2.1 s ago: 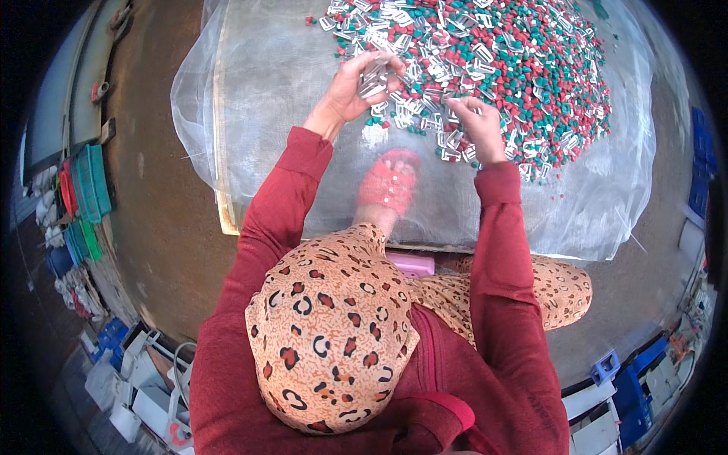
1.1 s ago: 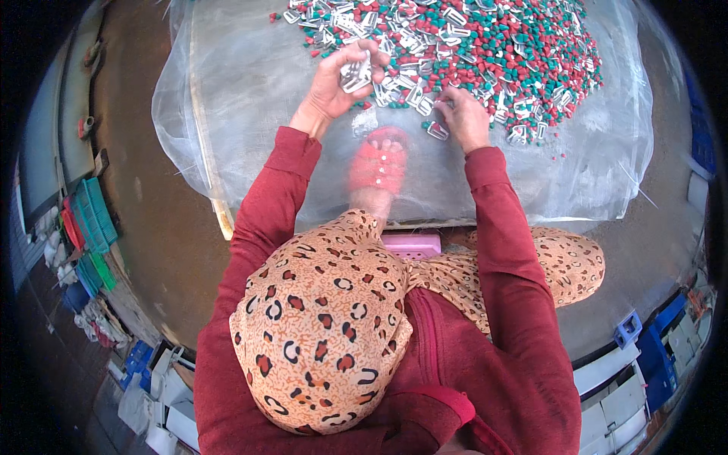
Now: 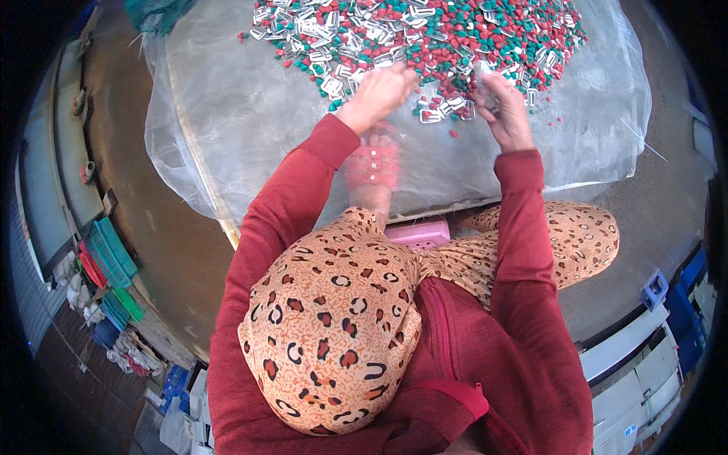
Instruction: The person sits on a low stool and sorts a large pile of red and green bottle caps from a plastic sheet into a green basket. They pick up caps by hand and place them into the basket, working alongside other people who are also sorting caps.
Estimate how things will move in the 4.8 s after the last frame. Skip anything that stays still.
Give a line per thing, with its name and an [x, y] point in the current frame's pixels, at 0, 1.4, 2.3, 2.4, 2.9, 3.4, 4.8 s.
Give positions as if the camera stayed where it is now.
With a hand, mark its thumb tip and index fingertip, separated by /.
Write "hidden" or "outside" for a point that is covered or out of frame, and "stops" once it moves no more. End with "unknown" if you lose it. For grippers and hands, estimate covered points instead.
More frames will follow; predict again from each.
bunch of white and clear plastic clips: hidden hidden [391, 10] outside hidden hidden hidden
bunch of white and clear plastic clips: [485, 91] [508, 104] [487, 46] [450, 39] outside outside hidden
left hand: [410, 87]/[413, 79] [444, 99]/[442, 91] [395, 7]/[406, 9] outside [369, 9]/outside [284, 60]/[271, 54] [302, 41]/[306, 37]
right hand: [488, 76]/[482, 77] [509, 102]/[505, 78] [498, 41]/[465, 18] [468, 27]/[442, 3] outside unknown

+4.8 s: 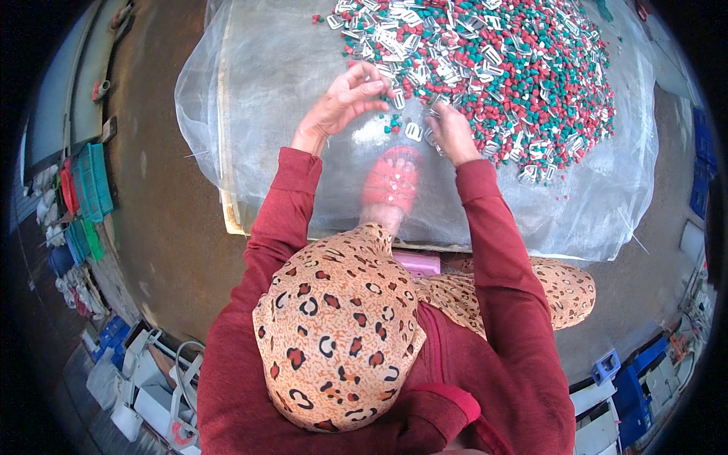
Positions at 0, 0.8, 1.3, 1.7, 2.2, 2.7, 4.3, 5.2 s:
left hand: [385, 86]/[387, 81] [403, 99]/[396, 80] [431, 96]/[430, 92] [434, 106]/[422, 94] [402, 87]/[407, 102] [418, 87]/[408, 77] [421, 115]/[441, 119] [385, 87]/[382, 86]
right hand: [430, 120]/[434, 109] [478, 118]/[474, 115] [492, 135]/[488, 120] [465, 111]/[469, 92] [458, 120]/[473, 118] [438, 129]/[443, 115] [421, 139]/[418, 108] [441, 107]/[442, 99]

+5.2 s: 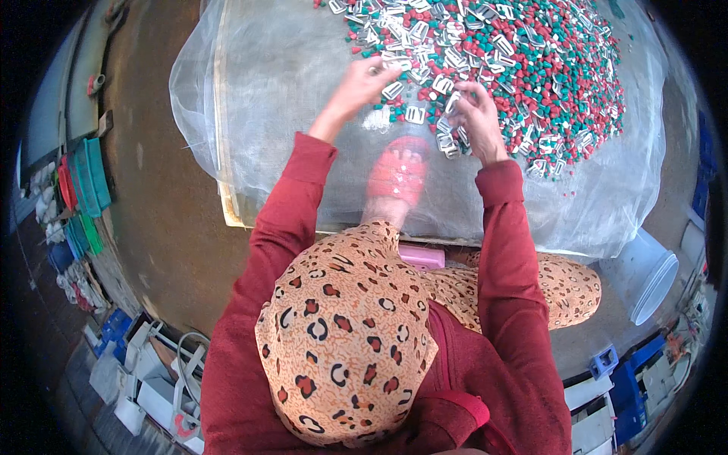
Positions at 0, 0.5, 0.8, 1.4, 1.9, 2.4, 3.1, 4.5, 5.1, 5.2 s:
bunch of white and clear plastic clips: [392, 89] [346, 75] [344, 78] [339, 83] [386, 57] [401, 65] hidden [401, 115] outside hidden
left hand: [394, 75]/[390, 73] [352, 46]/[369, 50] [392, 80]/[385, 83] [341, 61]/[360, 57] [398, 61]/[393, 52] [400, 57]/[396, 60] [407, 54]/[415, 41] [391, 72]/[402, 64] unknown
right hand: [452, 98]/[452, 89] [434, 78]/[431, 72] [434, 87]/[440, 96] [438, 92]/[435, 91] [417, 97]/[424, 91] [460, 83]/[458, 79] [427, 86]/[430, 76] [455, 68]/[445, 51] [496, 97]/[501, 69] [505, 102]/[513, 76]

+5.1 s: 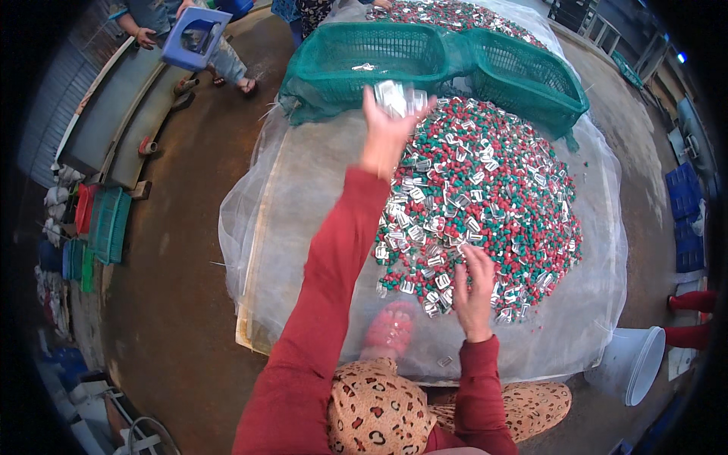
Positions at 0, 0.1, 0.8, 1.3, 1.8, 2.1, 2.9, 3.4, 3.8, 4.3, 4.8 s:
bunch of white and clear plastic clips: [397, 99] [379, 58] hidden hidden hidden hidden hidden hidden hidden hidden hidden
bunch of white and clear plastic clips: hidden hidden hidden [389, 259] [378, 263] hidden hidden [354, 243] [361, 242] [369, 240] hidden
left hand: [375, 88]/[396, 82] [368, 63]/[388, 61] [400, 252]/[405, 238] [392, 266]/[393, 249] [394, 256]/[393, 255] [403, 276]/[395, 264] [403, 263]/[394, 255] [363, 223]/[369, 226] [384, 260]/[373, 254] [378, 219]/[380, 230] [414, 256]/[410, 245]
right hand: [462, 268]/[465, 248] [468, 270]/[474, 251] [430, 271]/[432, 250] [425, 263]/[423, 254] [447, 264]/[450, 255] [448, 277]/[451, 264] [444, 278]/[442, 269] [454, 295]/[453, 284] [445, 259]/[445, 248] [436, 270]/[441, 255] [432, 273]/[433, 259]

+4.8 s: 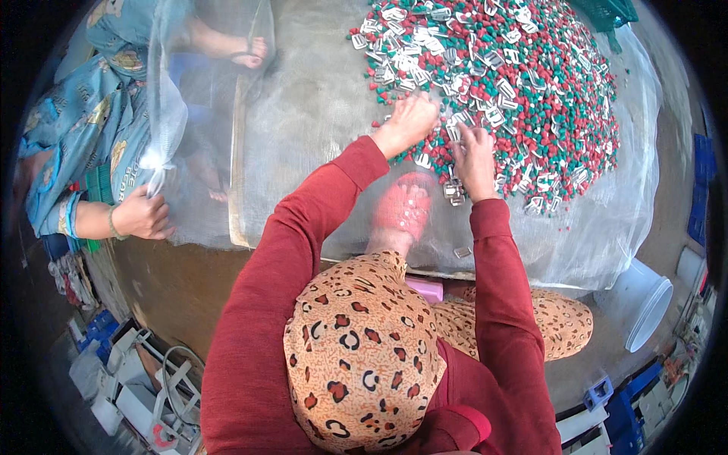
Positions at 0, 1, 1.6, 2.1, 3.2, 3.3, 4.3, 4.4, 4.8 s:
bunch of white and clear plastic clips: hidden hidden hidden [508, 143] [493, 140] [491, 139] [482, 165] [481, 168] [474, 176]
left hand: [436, 122]/[430, 108] [421, 75]/[422, 62] [435, 113]/[429, 92] [436, 115]/[432, 96] [386, 120]/[386, 100] [371, 106]/[366, 91] [362, 62]/[359, 55] [373, 65]/[369, 56] [400, 80]/[389, 76]
right hand: [457, 144]/[459, 128] [467, 122]/[469, 101] [447, 130]/[447, 122] [506, 148]/[513, 122] [461, 114]/[463, 122] [500, 123]/[492, 138] [484, 141]/[471, 130] [484, 146]/[471, 130] [482, 151]/[470, 138]

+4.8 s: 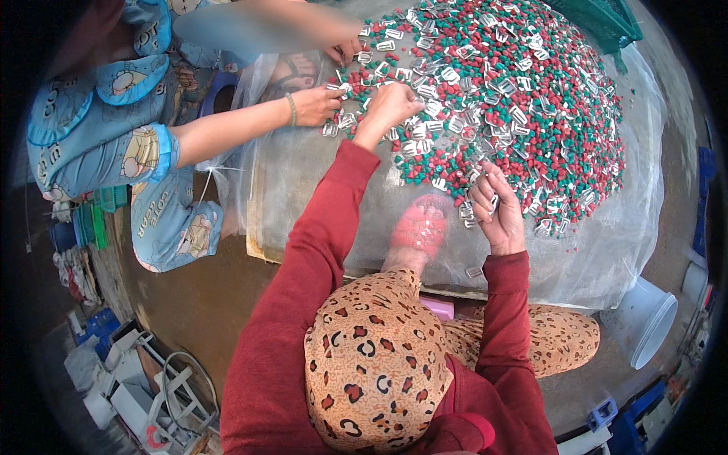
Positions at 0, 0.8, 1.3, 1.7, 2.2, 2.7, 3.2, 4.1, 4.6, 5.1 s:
bunch of white and clear plastic clips: [489, 198] [478, 196] [482, 200] [489, 203] [497, 208] [471, 192] [483, 175] [491, 201] [487, 201] [479, 202]
left hand: [421, 107]/[410, 102] [428, 94]/[414, 85] [449, 97]/[430, 86] [511, 193]/[515, 179] [372, 125]/[371, 117] [426, 128]/[422, 123] [467, 173]/[458, 168] [399, 138]/[391, 133] [379, 119]/[377, 114] [401, 110]/[394, 108]
right hand: [496, 175]/[486, 163] [500, 175]/[474, 162] [506, 184]/[482, 166] [516, 168]/[497, 152] [513, 188]/[501, 182] [481, 168]/[463, 167] [467, 177]/[463, 157] [505, 181]/[493, 163] [503, 190]/[497, 179] [491, 189]/[475, 176]

